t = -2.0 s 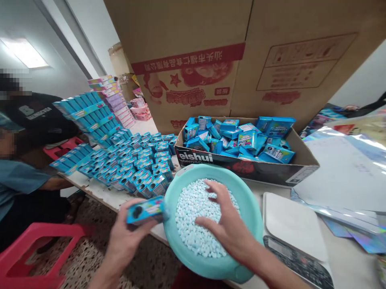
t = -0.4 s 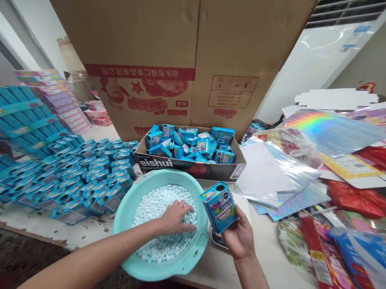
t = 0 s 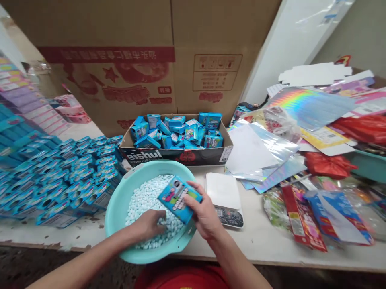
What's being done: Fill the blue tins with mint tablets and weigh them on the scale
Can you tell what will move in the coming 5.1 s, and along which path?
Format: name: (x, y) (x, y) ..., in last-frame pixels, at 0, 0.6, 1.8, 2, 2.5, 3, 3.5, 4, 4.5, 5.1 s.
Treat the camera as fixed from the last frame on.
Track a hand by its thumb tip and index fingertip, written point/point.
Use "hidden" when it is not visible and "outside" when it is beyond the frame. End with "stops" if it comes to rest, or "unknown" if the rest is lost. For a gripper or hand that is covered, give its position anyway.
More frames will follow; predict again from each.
blue mint tin: (180, 199) (165, 196) (161, 206) (162, 205) (161, 204) (170, 195) (160, 203) (161, 204) (161, 208) (163, 204)
handful of mint tablets: hidden hidden (148, 203) (150, 202) (147, 199) (145, 197) (142, 194) (145, 197) (146, 201) (147, 194)
right hand: (185, 197)/(187, 184) (155, 212)/(169, 185) (158, 212)/(162, 200) (158, 211)/(162, 200) (161, 209)/(166, 198) (168, 197)/(176, 187) (159, 208)/(163, 197) (156, 210)/(161, 197) (158, 210)/(162, 198) (160, 211)/(164, 198)

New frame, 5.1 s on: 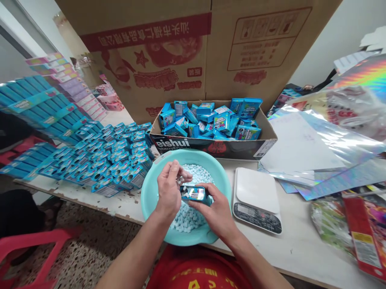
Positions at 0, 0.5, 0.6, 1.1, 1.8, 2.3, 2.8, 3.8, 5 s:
blue mint tin: (195, 193) (198, 195) (197, 196) (267, 185) stops
blue mint tin: hidden hidden (168, 117) (168, 117) (178, 126) (213, 182) (206, 183) (189, 195) (199, 194)
left hand: (179, 160)/(182, 172) (194, 166)/(192, 175) (184, 160)/(183, 170) (181, 148)/(184, 146) (174, 125)/(174, 120) (212, 174)/(212, 172) (194, 223)/(196, 214) (175, 165)/(174, 172) (180, 180)/(178, 178)
right hand: (191, 200)/(195, 188) (193, 200)/(196, 191) (195, 202)/(199, 190) (265, 185)/(274, 178) (272, 200)/(291, 193) (209, 193)/(219, 172) (203, 186)/(209, 174) (181, 202)/(184, 189) (193, 200)/(198, 187)

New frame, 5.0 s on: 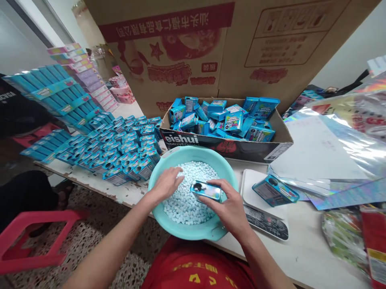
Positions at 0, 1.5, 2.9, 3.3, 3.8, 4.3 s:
blue mint tin: (206, 191) (199, 188) (202, 186) (201, 187) (205, 190) (208, 199)
left hand: (187, 176)/(185, 174) (185, 159)/(185, 168) (197, 155)/(193, 163) (190, 153)/(185, 161) (198, 167)/(193, 167) (274, 190)/(287, 185)
right hand: (200, 196)/(205, 184) (190, 193)/(195, 182) (193, 192)/(200, 180) (195, 192)/(203, 180) (201, 198)/(209, 185) (201, 200)/(209, 185)

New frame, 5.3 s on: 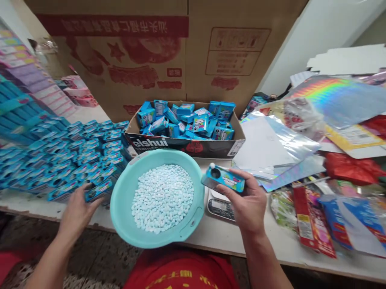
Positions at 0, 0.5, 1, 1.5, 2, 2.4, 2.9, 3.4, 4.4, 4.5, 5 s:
blue mint tin: (223, 180) (234, 181) (234, 181) (234, 181) (234, 181) (236, 182) (231, 192) (162, 196) (70, 204) (70, 204) (71, 199)
blue mint tin: hidden hidden hidden hidden hidden hidden hidden (191, 126) (198, 124) (198, 124) (195, 114)
left hand: (103, 194)/(94, 183) (102, 188)/(100, 174) (159, 195)/(160, 188) (199, 178)/(200, 174) (170, 200)/(171, 204) (188, 172)/(190, 173) (227, 182)/(234, 185) (151, 204)/(151, 204) (77, 209)/(45, 205) (79, 208)/(46, 205) (82, 202)/(41, 202)
right hand: (217, 184)/(227, 171) (243, 185)/(252, 176) (271, 207)/(278, 205) (248, 198)/(254, 191) (250, 191)/(255, 185) (232, 185)/(236, 179) (226, 198)/(229, 191) (192, 210)/(199, 182) (183, 138)/(182, 133) (184, 138)/(182, 134) (202, 115)/(203, 113)

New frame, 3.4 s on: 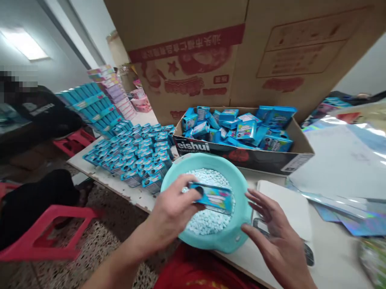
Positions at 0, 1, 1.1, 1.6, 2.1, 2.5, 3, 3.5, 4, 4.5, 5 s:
blue mint tin: (211, 197) (130, 185) (130, 185) (131, 181) (130, 175) stops
blue mint tin: (246, 131) (245, 129) (245, 129) (247, 118) (231, 174) (234, 186) (232, 191) (231, 195) (224, 199) (206, 199) (208, 200)
handful of mint tablets: hidden hidden hidden hidden hidden hidden hidden hidden (189, 190) (194, 185) (197, 188)
left hand: (204, 202)/(202, 202) (135, 190)/(118, 182) (136, 190)/(118, 182) (137, 186)/(116, 179) (135, 181)/(114, 174) (169, 172)/(170, 164) (231, 204)/(231, 194) (197, 232)/(203, 222) (189, 174)/(192, 181) (195, 164)/(193, 172) (198, 166)/(196, 170)
right hand: (243, 221)/(251, 193) (225, 143)/(224, 137) (225, 143)/(224, 138) (255, 119)/(256, 117) (232, 180)/(228, 174) (229, 187)/(233, 178) unknown

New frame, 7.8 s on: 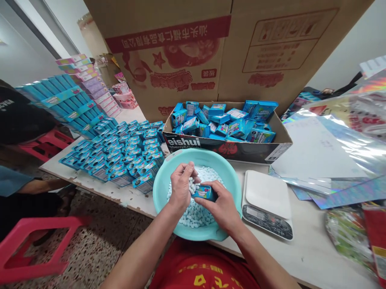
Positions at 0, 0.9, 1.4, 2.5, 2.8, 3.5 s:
blue mint tin: (205, 193) (209, 191) (207, 190) (275, 187) stops
blue mint tin: hidden hidden hidden (203, 126) (215, 136) (227, 174)
left hand: (193, 161)/(192, 172) (193, 156)/(194, 169) (191, 157)/(193, 170) (200, 122)/(201, 119) (215, 135)/(208, 129) (217, 217)/(217, 212)
right hand: (196, 196)/(200, 185) (205, 195)/(208, 183) (204, 195)/(208, 183) (311, 205)/(333, 199) (256, 188)/(276, 167) (221, 177)/(228, 161)

